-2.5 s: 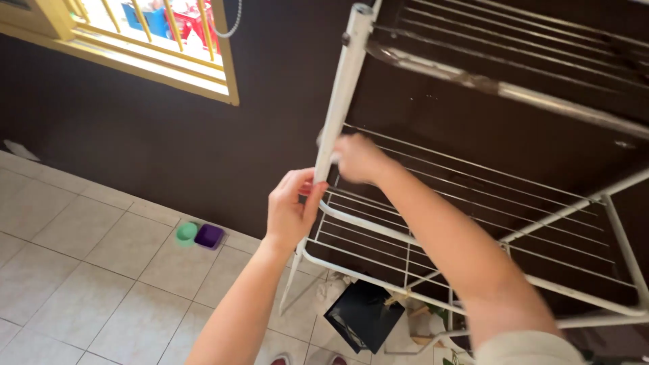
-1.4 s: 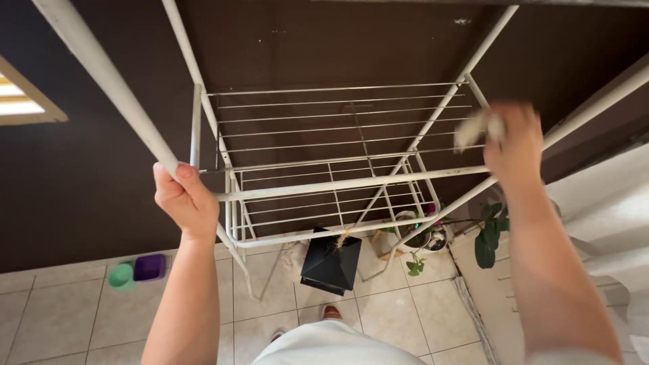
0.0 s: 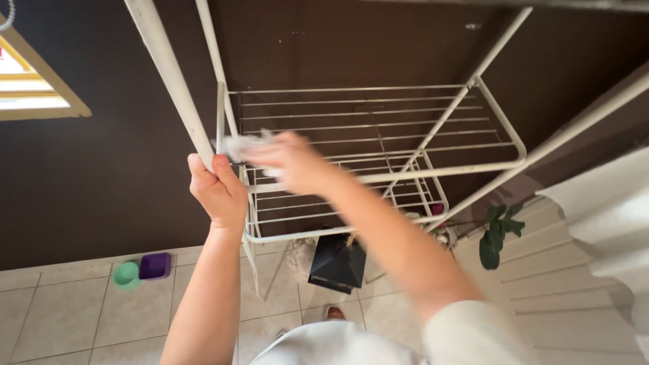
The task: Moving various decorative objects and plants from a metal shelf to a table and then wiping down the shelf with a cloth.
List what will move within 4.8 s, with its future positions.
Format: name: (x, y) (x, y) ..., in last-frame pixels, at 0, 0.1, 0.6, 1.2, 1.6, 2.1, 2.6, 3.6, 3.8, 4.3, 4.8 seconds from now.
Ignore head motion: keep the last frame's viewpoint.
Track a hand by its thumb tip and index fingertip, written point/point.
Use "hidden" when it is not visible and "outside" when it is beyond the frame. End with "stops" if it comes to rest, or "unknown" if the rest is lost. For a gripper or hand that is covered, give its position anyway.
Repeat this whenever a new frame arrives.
white cleaning cloth: (246, 150) (318, 149) (342, 143) (480, 154) (556, 112) (494, 144) (470, 235) (384, 172) (402, 158) (250, 178) (274, 196)
left hand: (219, 154)/(219, 166) (219, 153)/(218, 166) (219, 153)/(217, 166) (214, 159)/(206, 165) (467, 177)/(451, 152) (461, 172)/(451, 167) (450, 209)/(449, 198) (303, 238)/(304, 242) (297, 235)/(298, 236) (300, 238)/(300, 239) (302, 235)/(303, 237)
right hand: (281, 171)/(247, 159) (346, 166)/(318, 157) (318, 173)/(298, 155) (491, 170)/(476, 152) (577, 113)/(583, 92) (519, 157)/(504, 141) (495, 228)/(478, 219) (389, 176)/(387, 168) (403, 156)/(402, 148) (247, 195)/(238, 191) (400, 201)/(394, 183)

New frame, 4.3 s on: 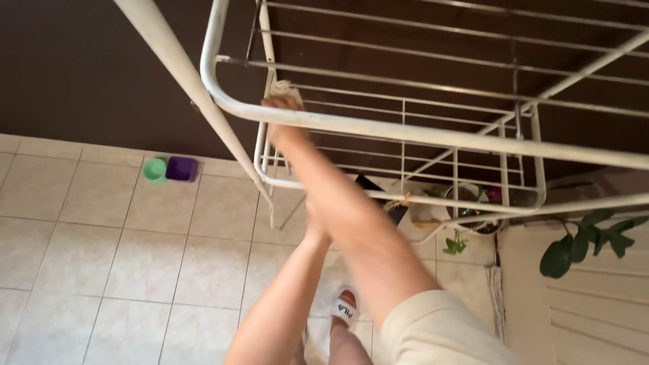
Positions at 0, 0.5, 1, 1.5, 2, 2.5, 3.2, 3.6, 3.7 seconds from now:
white cleaning cloth: (284, 94) (309, 125) (333, 154) (404, 203) (511, 224) (526, 136) (502, 139) (524, 201) (521, 197)
left hand: (330, 185)/(330, 185) (333, 182)/(334, 184) (336, 197)/(331, 180) (333, 187)/(332, 185) (350, 204)/(351, 211) (524, 224)/(528, 211) (516, 220)/(516, 213) stops
right hand: (277, 116)/(266, 108) (473, 170)/(473, 143) (334, 174)/(328, 166) (402, 210)/(405, 187) (521, 241)/(525, 224) (516, 161)/(521, 147) (503, 153)/(497, 143) (526, 200)/(525, 186) (529, 200)/(528, 181)

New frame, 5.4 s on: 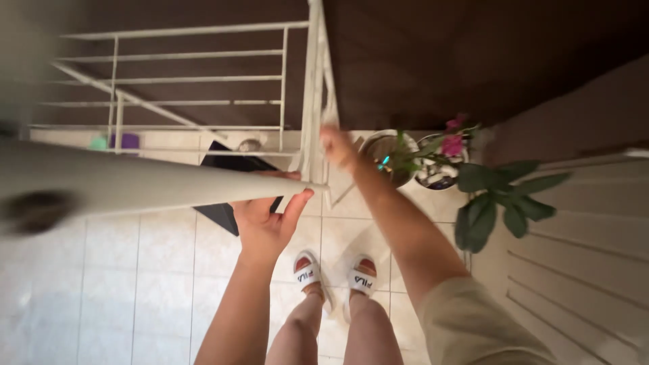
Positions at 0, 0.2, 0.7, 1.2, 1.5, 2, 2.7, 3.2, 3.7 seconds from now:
white cleaning cloth: (329, 120) (328, 175) (341, 226) (116, 277) outside outside (29, 46) (26, 73) (78, 172)
left hand: (311, 195)/(296, 185) (312, 191)/(295, 180) (260, 199)/(253, 180) outside/(29, 257) outside outside (38, 76)/(41, 53) (33, 98)/(29, 74) (75, 180)/(80, 167)
right hand: (324, 150)/(316, 140) (322, 182)/(317, 176) (378, 208)/(342, 199) (132, 255)/(97, 241) outside outside (5, 162)/(21, 126) (16, 164)/(12, 126) (6, 165)/outside

